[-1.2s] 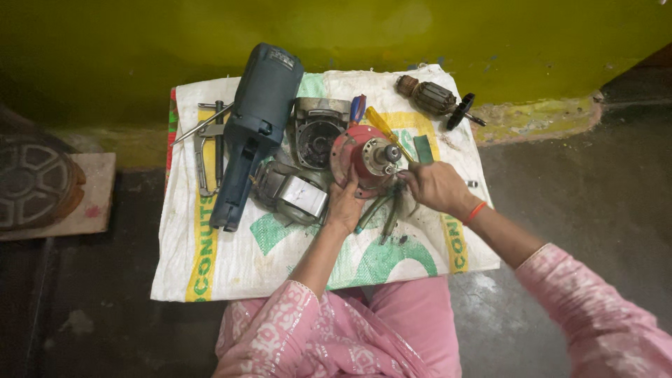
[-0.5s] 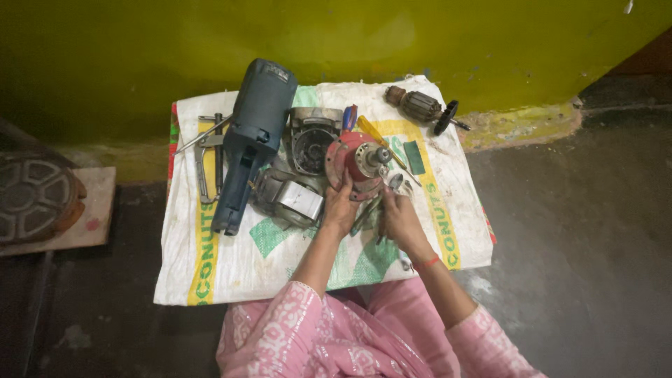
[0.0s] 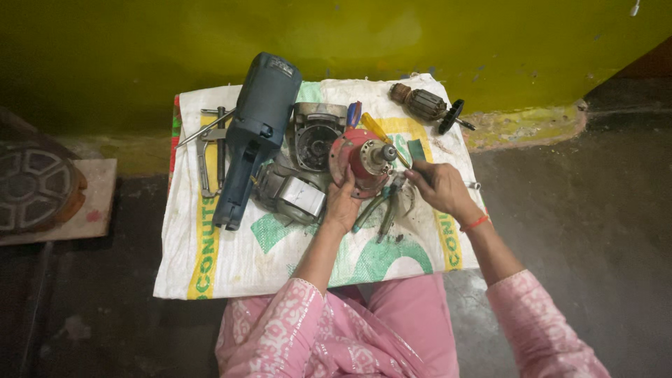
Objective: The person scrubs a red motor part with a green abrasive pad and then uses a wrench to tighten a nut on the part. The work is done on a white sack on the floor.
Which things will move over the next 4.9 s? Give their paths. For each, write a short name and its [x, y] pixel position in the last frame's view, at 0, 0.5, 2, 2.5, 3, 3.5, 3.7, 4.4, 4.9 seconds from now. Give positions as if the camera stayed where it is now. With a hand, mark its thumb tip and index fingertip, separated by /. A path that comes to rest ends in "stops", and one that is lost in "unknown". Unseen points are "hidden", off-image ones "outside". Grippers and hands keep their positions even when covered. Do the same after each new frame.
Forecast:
silver wrench: [435, 180] [425, 158] [398, 217] [430, 185] [430, 168] [430, 176] [429, 185] [386, 221] [423, 205]
left hand: [349, 168]/[358, 159] [349, 168]/[358, 159] [365, 175]/[367, 165] [346, 173]/[353, 164] [347, 169]/[359, 162] [352, 171]/[359, 160] [351, 171]/[356, 157] [346, 169]/[353, 156] [344, 169]/[352, 158]
right hand: [408, 173]/[414, 176] [400, 165]/[403, 163] [398, 185]/[386, 200] [406, 177]/[413, 181] [399, 175]/[404, 173] [395, 179]/[411, 180] [392, 180]/[406, 188] [383, 184]/[380, 206] [402, 179]/[406, 188]

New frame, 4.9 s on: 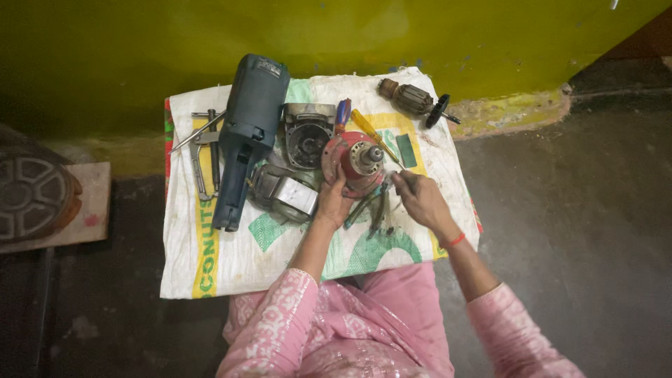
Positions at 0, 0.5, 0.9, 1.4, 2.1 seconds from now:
silver wrench: [416, 202] [421, 162] [417, 154] [415, 151] [413, 149]
right hand: [395, 178]/[399, 185] [389, 170]/[394, 169] [390, 171]/[398, 163] [388, 170]/[399, 160] [388, 170]/[402, 165]

